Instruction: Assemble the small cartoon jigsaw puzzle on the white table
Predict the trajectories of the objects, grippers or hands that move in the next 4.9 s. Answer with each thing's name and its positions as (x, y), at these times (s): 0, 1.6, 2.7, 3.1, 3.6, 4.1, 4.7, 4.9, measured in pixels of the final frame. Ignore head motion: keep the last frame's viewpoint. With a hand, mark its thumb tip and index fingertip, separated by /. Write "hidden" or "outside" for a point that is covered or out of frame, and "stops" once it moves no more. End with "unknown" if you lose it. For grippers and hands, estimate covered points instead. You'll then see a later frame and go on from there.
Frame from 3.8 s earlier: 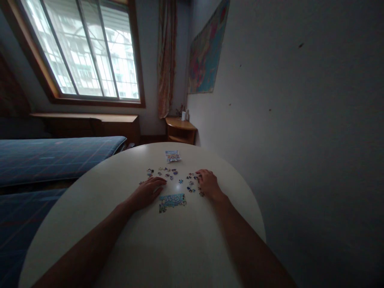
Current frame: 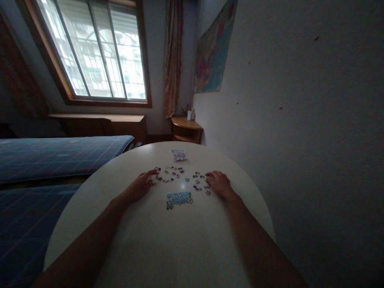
left hand: (151, 181)/(158, 172) (152, 179)/(157, 171) (154, 175)/(156, 176) (155, 177)/(157, 178) (154, 178)/(157, 178) (158, 178)/(162, 176) (166, 183)/(171, 181) (166, 184)/(170, 180)

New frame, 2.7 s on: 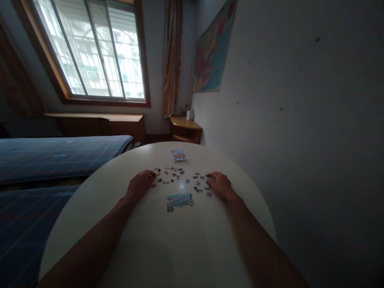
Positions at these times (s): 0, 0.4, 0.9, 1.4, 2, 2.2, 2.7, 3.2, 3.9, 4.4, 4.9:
left hand: (154, 176)/(156, 177) (154, 178)/(157, 179) (154, 179)/(157, 179) (158, 179)/(162, 177) (166, 184)/(170, 182) stops
right hand: (208, 179)/(207, 176) (208, 180)/(207, 176) (208, 180)/(208, 177) (208, 179)/(208, 177) (208, 180)/(208, 178) (208, 180)/(208, 178) (207, 180)/(208, 178) (207, 180)/(206, 178) (207, 180)/(205, 179) (184, 171)/(184, 169) (184, 172)/(186, 169)

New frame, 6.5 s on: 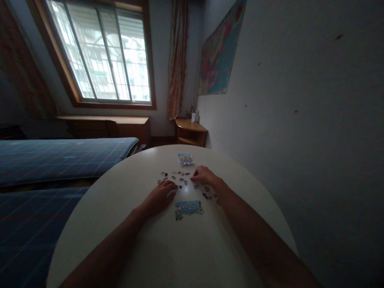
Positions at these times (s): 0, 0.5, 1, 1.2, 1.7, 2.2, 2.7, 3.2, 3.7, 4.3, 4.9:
partly assembled blue cartoon puzzle: (188, 208) (188, 208) (188, 208) (188, 208) (188, 208) (188, 208) (188, 208) (187, 205) (185, 201) stops
small multicolored jigsaw piece: hidden hidden hidden hidden hidden hidden hidden hidden (223, 184) (217, 187) (190, 205)
left hand: (174, 193)/(179, 189) (163, 185)/(166, 181) (157, 185)/(159, 183) (155, 184)/(158, 183) (155, 187)/(156, 188) (160, 188)/(160, 189) (182, 216)/(187, 207) (181, 212)/(186, 207) (180, 209)/(184, 204) (179, 212)/(184, 203) (178, 212)/(185, 204)
right hand: (191, 180)/(194, 179) (206, 180)/(205, 179) (213, 196)/(213, 178) (215, 189)/(214, 180) (216, 198)/(214, 194) (215, 207)/(214, 203) (214, 210)/(213, 207) (217, 203)/(217, 201) (226, 185)/(225, 184) (217, 189)/(218, 189) (193, 207)/(190, 207)

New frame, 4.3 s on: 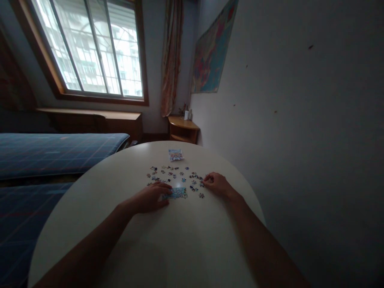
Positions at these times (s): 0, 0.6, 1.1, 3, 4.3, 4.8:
small multicolored jigsaw piece: (204, 180) (178, 197) (177, 197) hidden (177, 199) (177, 199)
left hand: (167, 203)/(172, 195) (166, 203)/(173, 196) (167, 202)/(174, 197) (170, 204)/(176, 205) unknown
right hand: (204, 182)/(205, 182) (180, 198)/(177, 198) stops

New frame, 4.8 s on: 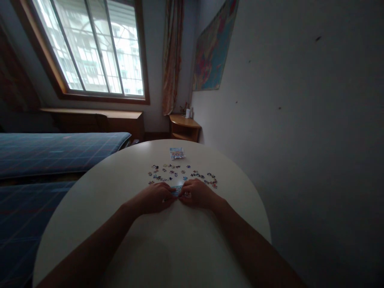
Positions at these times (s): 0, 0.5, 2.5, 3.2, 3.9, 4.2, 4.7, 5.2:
small multicolored jigsaw piece: hidden hidden hidden hidden hidden hidden (208, 179) (197, 184)
right hand: (182, 199)/(180, 198) (181, 199)/(179, 197) (196, 181)/(193, 180) (214, 180)/(213, 178) (216, 177)/(215, 175) (214, 179)/(212, 178) (210, 182)/(208, 181) (199, 187)/(198, 186)

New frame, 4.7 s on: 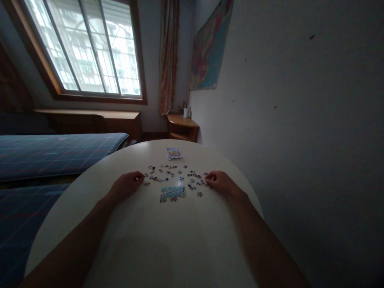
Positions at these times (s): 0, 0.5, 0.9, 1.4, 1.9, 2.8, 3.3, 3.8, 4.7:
small multicolored jigsaw piece: (205, 179) (194, 184) (194, 186) (194, 186) (182, 184) (174, 192) (174, 202) stops
left hand: (142, 179)/(143, 179) (142, 180)/(143, 180) (145, 182)/(144, 183) (148, 186)/(147, 186) (163, 187)/(163, 188) (166, 191)/(168, 189) (167, 198)/(172, 191) (171, 201)/(174, 191) (173, 195)/(174, 183)
right hand: (207, 182)/(205, 181) (196, 187)/(195, 187) (197, 189)/(194, 188) (197, 189)/(195, 189) (184, 187)/(182, 186) (175, 198)/(176, 194) (178, 204)/(177, 202) (178, 204)/(176, 202) (199, 176)/(198, 174)

